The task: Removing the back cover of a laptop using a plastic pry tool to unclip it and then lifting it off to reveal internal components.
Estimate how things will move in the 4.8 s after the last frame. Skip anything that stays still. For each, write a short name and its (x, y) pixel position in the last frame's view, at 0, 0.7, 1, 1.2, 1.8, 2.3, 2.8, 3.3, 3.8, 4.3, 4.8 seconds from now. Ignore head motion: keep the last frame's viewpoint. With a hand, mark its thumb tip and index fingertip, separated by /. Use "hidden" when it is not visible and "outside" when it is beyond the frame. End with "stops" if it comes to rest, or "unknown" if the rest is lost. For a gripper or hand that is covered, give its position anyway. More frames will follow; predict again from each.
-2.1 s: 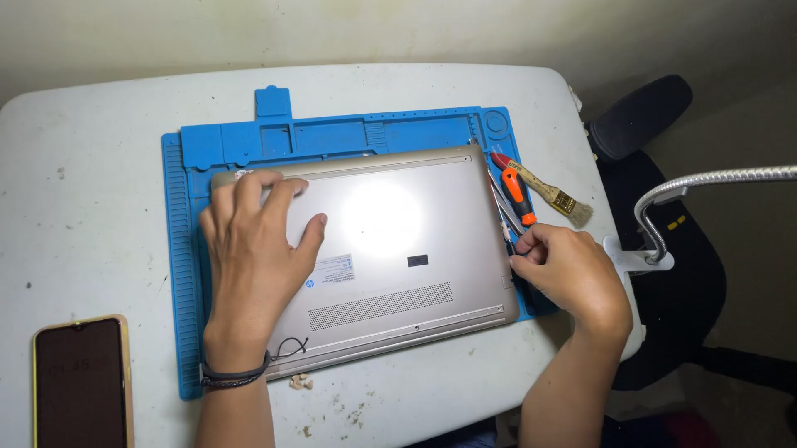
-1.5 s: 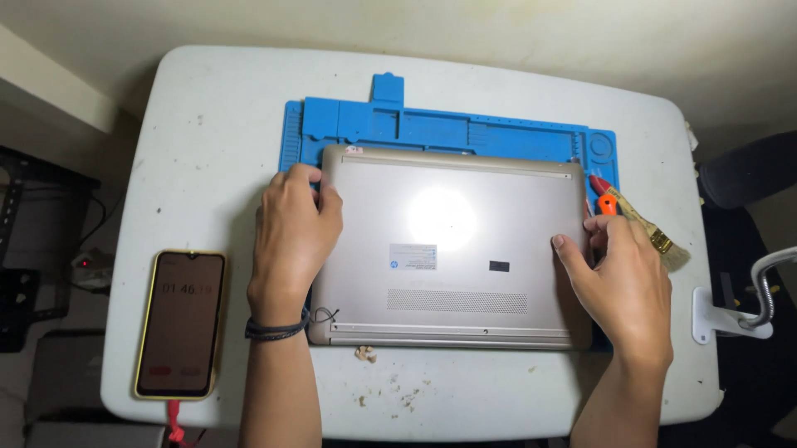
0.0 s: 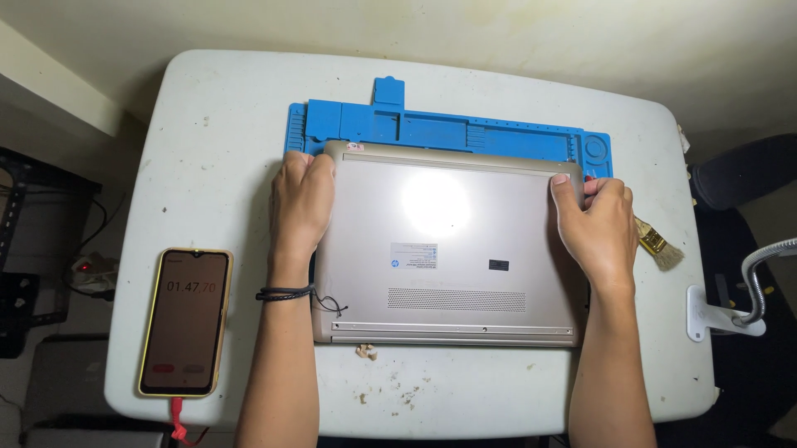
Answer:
silver HP laptop: (448, 246) (456, 242) (458, 243) (457, 244) (458, 246) (458, 246) (459, 246) (459, 246) (460, 246) (467, 234) (477, 212)
left hand: (323, 172)/(325, 177) (328, 156)/(320, 158) (324, 154)/(315, 157) (326, 153)/(316, 160) (351, 141)/(319, 162) (356, 140)/(314, 151) (365, 141)/(313, 150) (378, 139)/(317, 150) (330, 120)/(313, 152) (326, 97)/(306, 137) (317, 59)/(298, 114)
right hand: (563, 179)/(586, 193) (595, 167)/(607, 177) (596, 160)/(614, 185) (591, 158)/(621, 189) (575, 159)/(625, 182) (567, 166)/(621, 171) (566, 168)/(621, 165) (564, 164)/(618, 166) (580, 142)/(611, 157) (609, 120)/(659, 152) (654, 81)/(687, 127)

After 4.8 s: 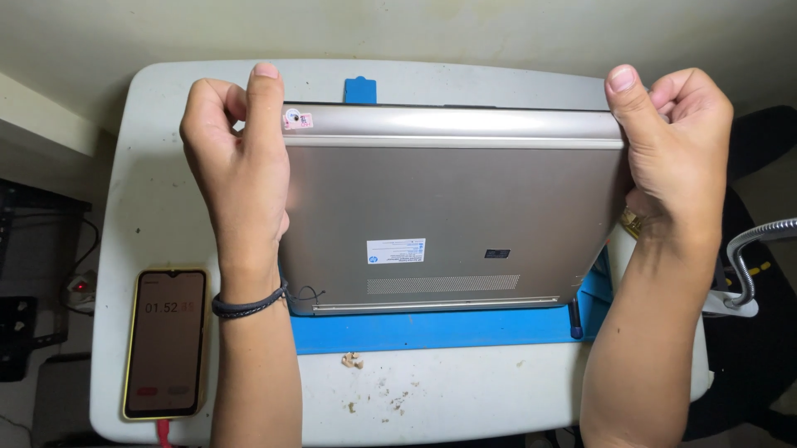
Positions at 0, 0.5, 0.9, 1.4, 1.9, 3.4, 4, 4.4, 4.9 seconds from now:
silver HP laptop: (446, 214) (436, 214) (427, 230) (430, 254) (428, 259) (427, 260) (434, 257) (436, 251) (437, 247)
flat metal pry tool: hidden hidden hidden hidden (572, 181) (566, 176) (565, 151) (559, 184) (604, 179)
left hand: (258, 70)/(245, 128) (308, 88)/(281, 108) (323, 123)/(288, 132) (321, 151)/(288, 157) (346, 178)/(298, 165) (544, 242)/(571, 203) (458, 213)/(471, 161) (306, 185)/(293, 175) (288, 160)/(301, 182)
right hand: (617, 67)/(656, 112) (611, 104)/(586, 122) (556, 145)/(566, 139) (557, 181)/(563, 166) (578, 207)/(570, 196) (574, 194)/(576, 195) (570, 165)/(570, 168) (541, 180)/(562, 190) (576, 167)/(590, 185)

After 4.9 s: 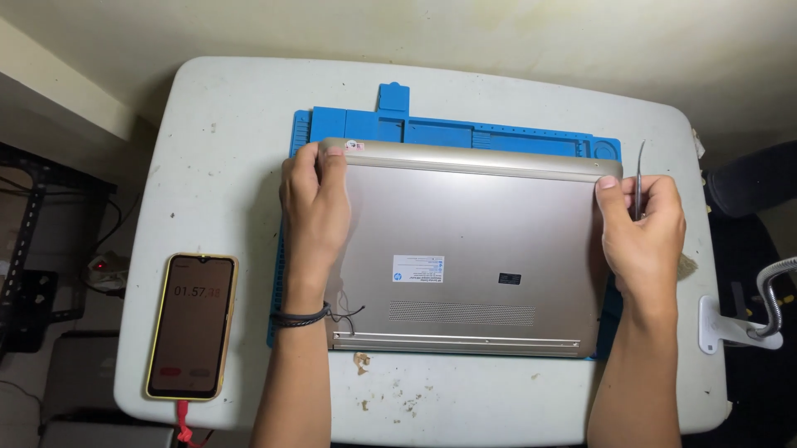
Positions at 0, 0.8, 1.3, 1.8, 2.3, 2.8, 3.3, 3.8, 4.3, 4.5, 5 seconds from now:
silver HP laptop: (463, 249) (483, 219) (486, 242) (484, 254) (482, 237) (460, 231) (439, 224) (448, 240) (455, 245) (459, 247) (475, 239)
flat metal pry tool: (638, 193) (773, 248) (713, 336) (617, 356) (591, 359) (569, 341) (559, 336) (576, 343) (604, 339) (603, 344) (596, 347)
left hand: (330, 152)/(338, 175) (248, 177)/(285, 162) (294, 255)/(287, 216) (295, 273)/(291, 239) (310, 262)/(304, 225) (317, 250)/(313, 215) (302, 251)/(309, 217) (305, 262)/(314, 232) (318, 264)/(318, 238) (316, 270)/(316, 244) (311, 282)/(314, 254)
right hand: (609, 179)/(622, 199) (749, 223)/(761, 235) (738, 279)/(760, 272) (576, 287)/(592, 246) (589, 264)/(589, 232) (571, 240)/(587, 216) (552, 259)/(572, 203) (548, 256)/(577, 232) (548, 252)/(586, 249) (544, 255)/(578, 248) (538, 247)/(550, 220)

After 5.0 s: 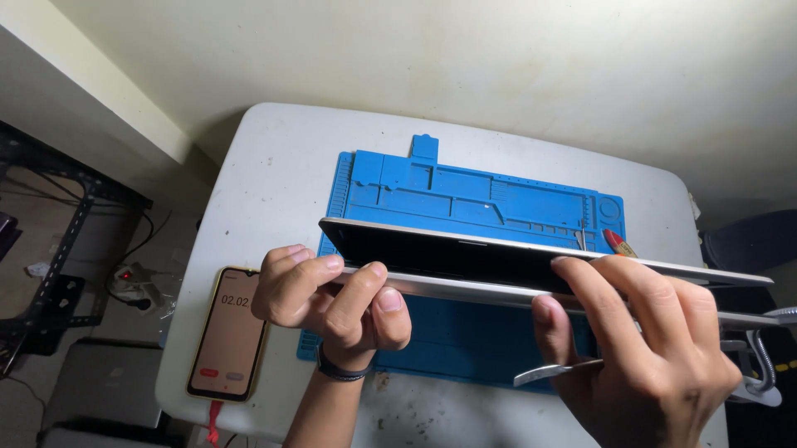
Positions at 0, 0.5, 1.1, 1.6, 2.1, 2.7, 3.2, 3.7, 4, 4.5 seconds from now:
silver HP laptop: (498, 274) (488, 273) (493, 265) (491, 264) (461, 254) (459, 261) (458, 264) (460, 265) (467, 258) (487, 255)
flat metal pry tool: (598, 363) (624, 305) (614, 245) (604, 259) (528, 243) (491, 220) (490, 204) (536, 189) (532, 190) (589, 215)
left hand: (375, 295)/(377, 273) (375, 305)/(374, 287) (380, 315)/(382, 295) (385, 321)/(381, 300) (389, 316)/(350, 305) (392, 316)/(346, 305) (393, 311)/(348, 300) (394, 305)/(375, 279) (395, 295)/(367, 268) (406, 293)/(379, 262)
right hand: (553, 281)/(563, 261) (557, 263)/(561, 256) (572, 215)/(566, 203) (550, 241)/(544, 225) (479, 254)/(475, 273) (422, 242)/(428, 254) (413, 242)/(435, 268) (395, 230)/(454, 261) (441, 233)/(451, 257) (490, 236)/(483, 267)

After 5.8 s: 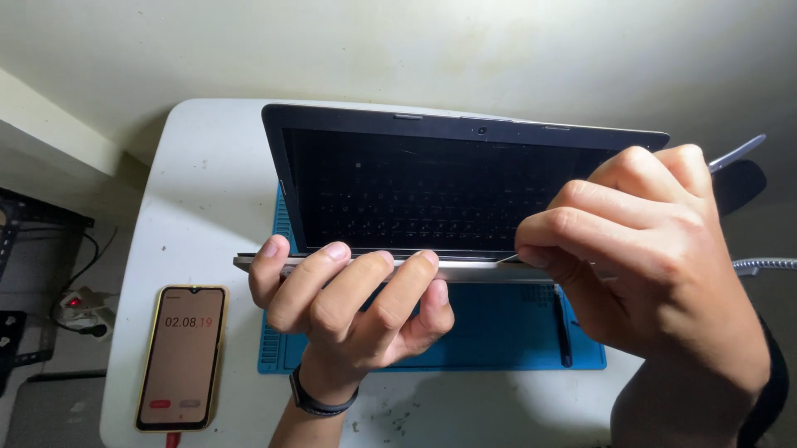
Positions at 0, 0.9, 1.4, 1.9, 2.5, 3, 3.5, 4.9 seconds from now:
silver HP laptop: (448, 239) (446, 235) (447, 233) (451, 228) (454, 223) (449, 219) (444, 218) (449, 207)
flat metal pry tool: (629, 202) (683, 198) (715, 216) (740, 222) (769, 228) (763, 188) (778, 228) outside
left hand: (429, 290)/(425, 263) (482, 286)/(467, 255) (482, 288)/(467, 263) (482, 282)/(462, 256) (499, 280)/(455, 252) (558, 277)/(512, 248) (523, 252)/(519, 246) (559, 223)/(577, 239)
right hand: (530, 225)/(534, 252) (571, 221)/(582, 248) (607, 210)/(583, 251) (634, 217)/(617, 242) (639, 212)/(618, 244) (629, 205)/(627, 248) (698, 207)/(666, 252) (716, 189)/(681, 234)

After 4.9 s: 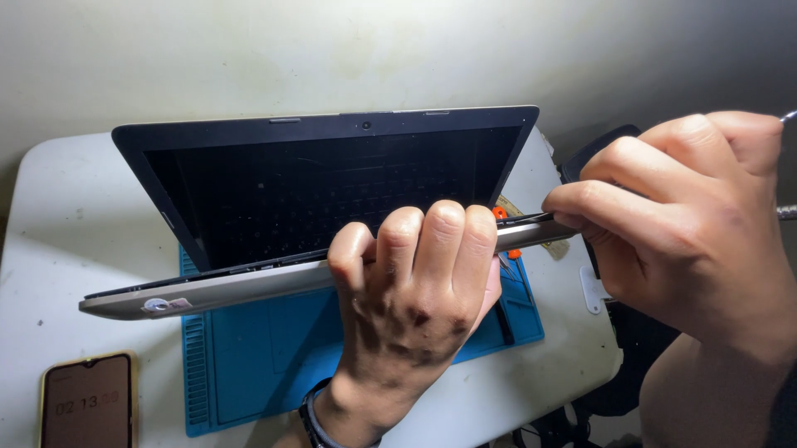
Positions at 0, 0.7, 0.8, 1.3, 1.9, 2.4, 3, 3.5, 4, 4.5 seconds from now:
silver HP laptop: (336, 227) (350, 224) (351, 224) (351, 220) (352, 217) (371, 241) (358, 247) (365, 244) (337, 253) (254, 285)
flat metal pry tool: (679, 168) (619, 265) (595, 265) (607, 243) (598, 233) (568, 232) (560, 238) (562, 247) (592, 327) (281, 190)
left hand: (445, 223)/(468, 235) (472, 232)/(462, 227) (483, 233)/(463, 225) (512, 241)/(482, 222) (461, 253)/(416, 241) (135, 317)/(103, 300) (148, 318)/(127, 315) (137, 320)/(120, 325) (134, 329)/(120, 320) (116, 328)/(89, 331)
right hand: (576, 167)/(559, 212) (614, 269)/(616, 258) (567, 256)/(607, 225) (561, 236)/(602, 214) (566, 242)/(594, 219) (569, 252)/(576, 225) (552, 252)/(570, 231) (552, 229)/(564, 219) (522, 255)/(537, 230) (240, 261)/(243, 272)

